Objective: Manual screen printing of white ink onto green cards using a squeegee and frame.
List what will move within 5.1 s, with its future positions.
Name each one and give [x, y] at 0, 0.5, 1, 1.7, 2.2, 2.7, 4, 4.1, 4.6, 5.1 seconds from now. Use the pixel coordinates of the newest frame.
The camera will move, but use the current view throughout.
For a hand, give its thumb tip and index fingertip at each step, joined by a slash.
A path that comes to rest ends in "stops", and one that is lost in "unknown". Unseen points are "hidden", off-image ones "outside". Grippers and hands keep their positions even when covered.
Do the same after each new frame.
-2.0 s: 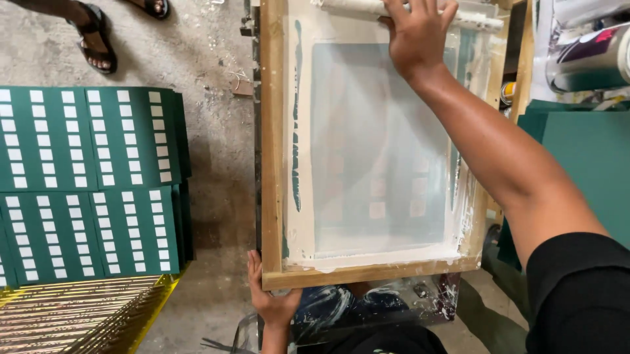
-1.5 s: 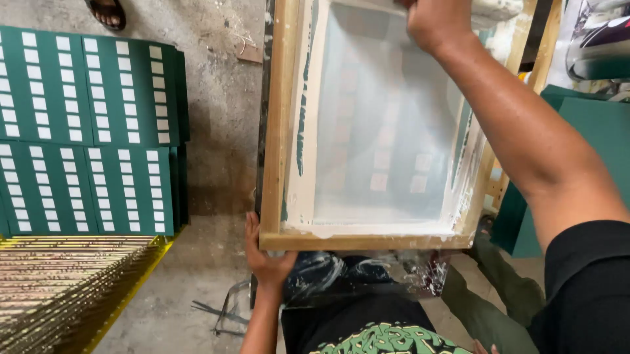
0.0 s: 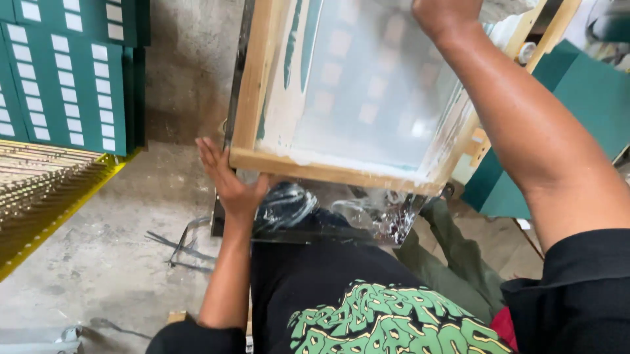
wooden screen printing frame: [366, 74] [371, 32] [450, 63] outside outside outside outside outside outside outside
ink-covered squeegee: [402, 109] outside outside hidden hidden hidden hidden hidden hidden hidden
green card: [571, 113] [571, 113] [571, 113] [571, 113] [503, 131] [384, 138] hidden hidden [348, 78] [435, 21]
left hand: [264, 164]/[225, 147] [261, 173]/[222, 155] [281, 193]/[217, 171] [394, 173]/[393, 154] [445, 146]/[432, 142] [309, 96]/[305, 94] unknown

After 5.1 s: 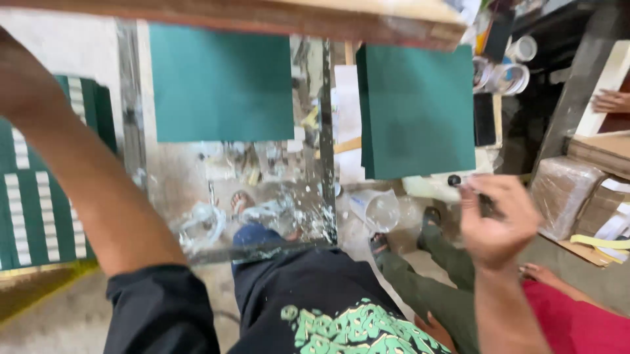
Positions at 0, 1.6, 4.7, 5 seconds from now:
wooden screen printing frame: [256, 15] [232, 115] hidden [97, 72]
green card: [222, 84] [222, 84] [222, 84] [192, 119]
left hand: outside/[12, 14] [161, 220]/[121, 203] unknown

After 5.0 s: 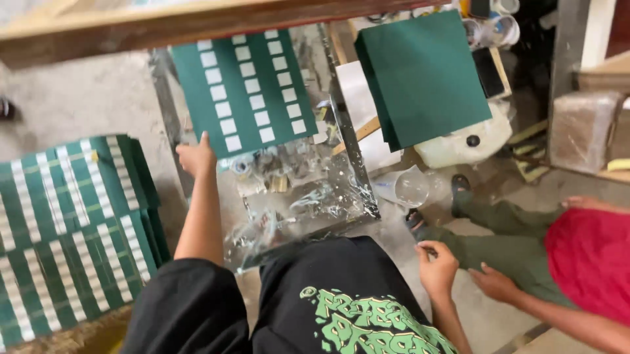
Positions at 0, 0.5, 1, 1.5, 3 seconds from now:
green card: [246, 87] [236, 112] [233, 100] [175, 113] [175, 113]
green card: [425, 77] [425, 77] [425, 77] [425, 77] [360, 115]
left hand: [204, 133]/[183, 145] [176, 135]/[176, 146] [169, 133]/[168, 141] [329, 91]/[314, 95] [297, 141]/[296, 130]
right hand: [415, 246]/[419, 244] [372, 222]/[376, 219] [370, 200]/[367, 199] [376, 215]/[383, 212] [401, 145]/[416, 131]

